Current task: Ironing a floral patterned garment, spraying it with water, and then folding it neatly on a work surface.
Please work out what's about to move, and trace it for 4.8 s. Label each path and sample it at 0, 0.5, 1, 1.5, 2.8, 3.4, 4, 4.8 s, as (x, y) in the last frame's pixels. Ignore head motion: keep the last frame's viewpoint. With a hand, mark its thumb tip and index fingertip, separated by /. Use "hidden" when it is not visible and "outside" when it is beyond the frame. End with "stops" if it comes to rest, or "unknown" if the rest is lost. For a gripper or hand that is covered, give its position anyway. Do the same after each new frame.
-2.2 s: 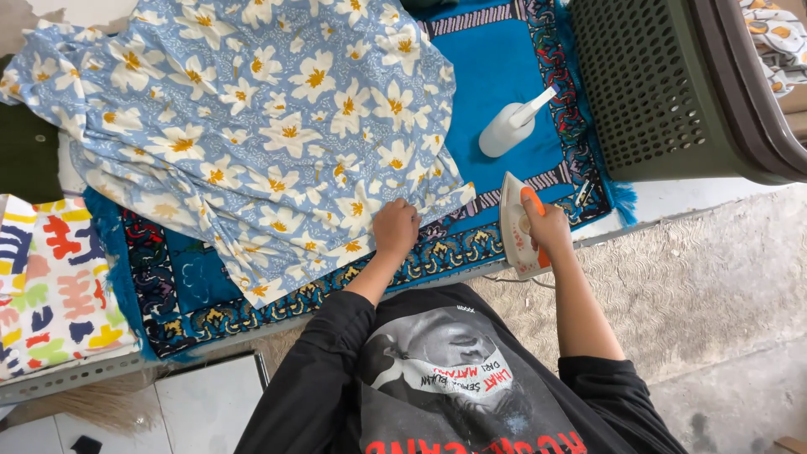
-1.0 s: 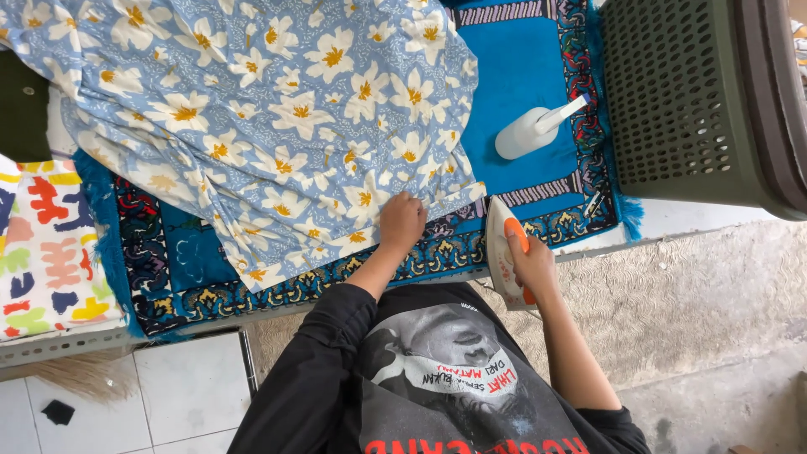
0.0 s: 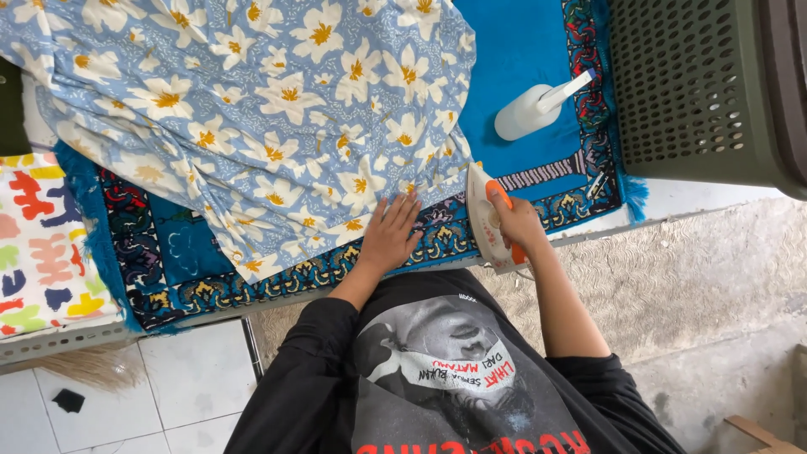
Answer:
white and orange clothes iron: (492, 217) (462, 229) (478, 223) (443, 225) (550, 207) (617, 160) (608, 176) (608, 176)
light blue floral shirt: (265, 116) (265, 116) (265, 116) (265, 116) (265, 116) (289, 139) (288, 141) (231, 146)
left hand: (424, 230)/(423, 201) (410, 240)/(402, 207) (405, 238)/(396, 206) (406, 237)/(390, 204) (358, 239)/(344, 215) (253, 284)/(242, 283) (251, 273)/(248, 278) (186, 264)/(178, 252)
right hand: (488, 191)/(496, 221) (455, 219)/(475, 234) (474, 209)/(483, 229) (430, 210)/(451, 225) (556, 180)/(560, 199) (601, 164)/(622, 161) (496, 219)/(518, 207) (417, 209)/(420, 179)

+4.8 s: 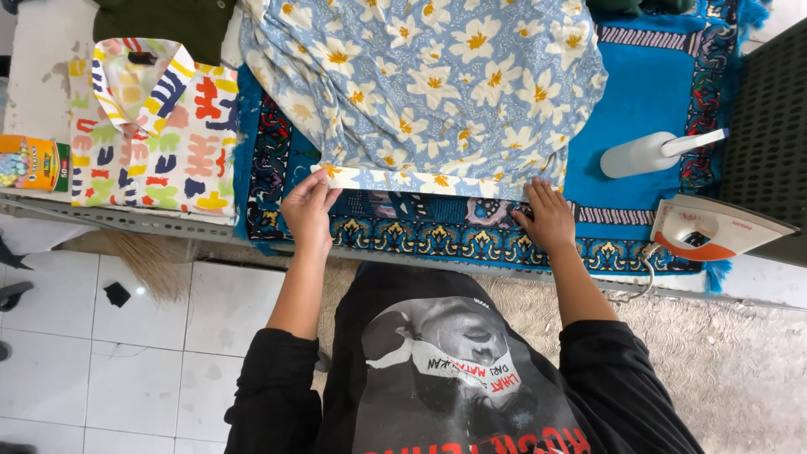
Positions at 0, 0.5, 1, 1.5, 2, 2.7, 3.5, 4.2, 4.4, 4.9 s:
light blue floral shirt: (426, 88) (419, 73) (404, 111) (408, 83) (394, 120) (404, 102) (404, 112) (402, 97) (403, 99) (409, 105)
left hand: (327, 181)/(323, 170) (305, 150)/(302, 132) (301, 279)/(300, 278) (282, 189)/(282, 188) (256, 255)/(259, 254) (404, 222)/(410, 207) (412, 234)/(425, 225) (427, 240)/(438, 222) (428, 252)/(435, 238) (430, 248)/(435, 251)
right hand: (512, 208)/(526, 182) (536, 201)/(531, 194) (551, 298)/(537, 303) (612, 239)/(609, 235) (627, 278)/(617, 272) (421, 251)/(426, 210) (443, 246)/(446, 244) (440, 244)/(437, 240) (447, 239)/(447, 232) (439, 243)/(440, 232)

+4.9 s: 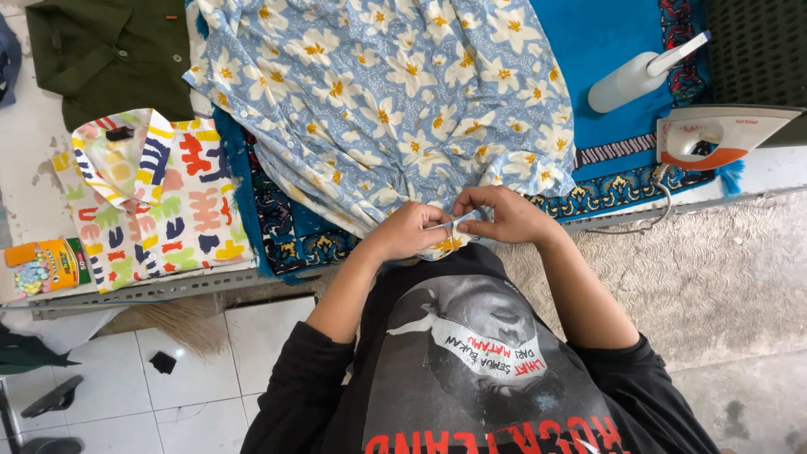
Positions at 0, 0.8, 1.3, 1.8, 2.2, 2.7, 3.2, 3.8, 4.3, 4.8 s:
left hand: (450, 234)/(455, 235) (421, 202)/(422, 202) (411, 202)/(411, 210) (435, 231)/(426, 215) (442, 241)/(434, 227) (445, 227)/(436, 214) (439, 231)/(432, 208) (434, 231)/(431, 213) (438, 227)/(434, 203) (436, 226)/(432, 200)
right hand: (458, 227)/(456, 216) (431, 229)/(438, 207) (439, 225)/(437, 221) (428, 238)/(441, 219) (444, 231)/(446, 221) (454, 230)/(455, 222) (446, 226)/(445, 218) (438, 230)/(439, 223) (445, 224)/(444, 218) (445, 222)/(443, 217)

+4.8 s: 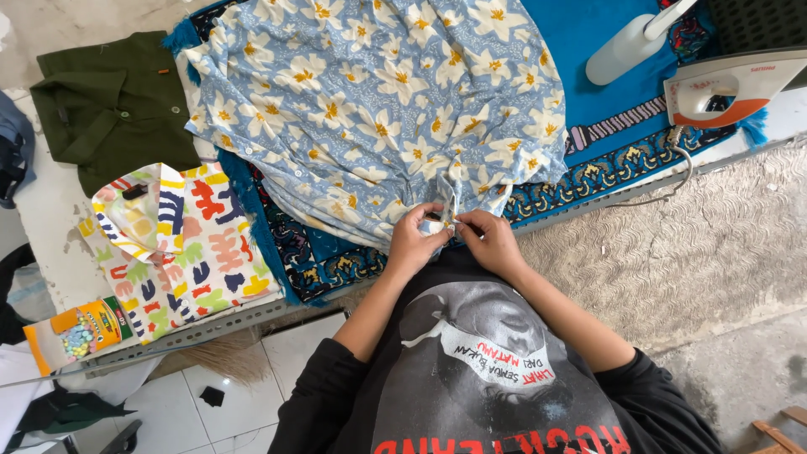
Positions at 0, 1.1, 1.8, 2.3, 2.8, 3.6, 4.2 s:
light blue floral shirt: (382, 110) (381, 110) (380, 111) (383, 111) (382, 119) (391, 138) (400, 135)
left hand: (451, 231)/(442, 206) (450, 235)/(447, 209) (448, 229)/(436, 212) (451, 233)/(442, 200) (376, 239)/(377, 218) (387, 295)/(379, 303) (386, 234)/(384, 234)
right hand: (459, 225)/(456, 220) (459, 236)/(454, 226) (454, 231)/(455, 224) (464, 221)/(458, 224) (499, 189)/(491, 158) (564, 222)/(556, 211) (536, 209)/(536, 207)

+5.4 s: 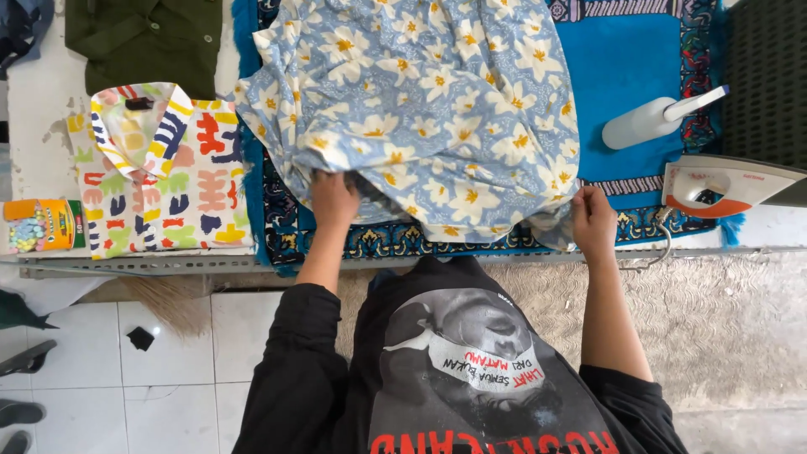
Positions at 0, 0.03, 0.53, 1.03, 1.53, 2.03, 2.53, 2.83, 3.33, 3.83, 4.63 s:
light blue floral shirt: (416, 107) (418, 106) (417, 116) (414, 109) (418, 115) (421, 120) (425, 127) (427, 130) (412, 141) (415, 134) (407, 152)
left hand: (350, 181)/(340, 171) (344, 176)/(334, 164) (350, 162)/(348, 161) (349, 177)/(360, 151) (349, 169)/(344, 168) (334, 235)/(322, 233) (333, 204)/(313, 190) (213, 222)/(215, 216) (112, 227)/(149, 211) (194, 264)/(196, 264) (178, 299)/(179, 294)
right hand: (578, 198)/(576, 200) (579, 198)/(577, 200) (508, 237)/(513, 224) (578, 208)/(580, 213) (602, 243)/(610, 252) (612, 252)/(609, 255) (600, 238)/(588, 240) (612, 246)/(601, 249) (674, 222)/(646, 209) (625, 249)/(623, 252) (622, 271)/(623, 264)

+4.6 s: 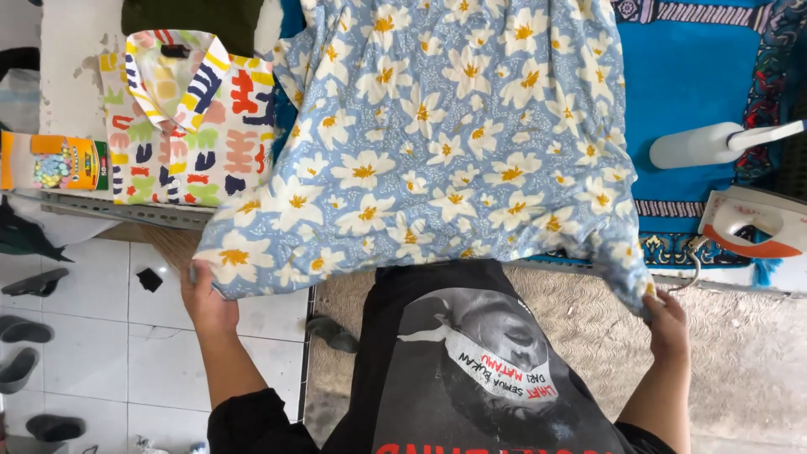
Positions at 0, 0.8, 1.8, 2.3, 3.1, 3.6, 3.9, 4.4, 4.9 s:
light blue floral shirt: (448, 139) (461, 144) (449, 141) (447, 130) (444, 115) (505, 180) (479, 144) (308, 76) (307, 69)
left hand: (198, 259)/(199, 252) (202, 251)/(185, 255) (354, 242)/(370, 252) (343, 254)/(348, 255) (246, 215)/(252, 195) (351, 283)/(369, 263) (360, 270)/(373, 253) (171, 197)/(197, 198) (111, 169)/(146, 160)
right hand: (645, 294)/(647, 286) (738, 321)/(728, 299) (544, 279)/(537, 291) (591, 272)/(570, 277) (700, 177)/(681, 161) unknown

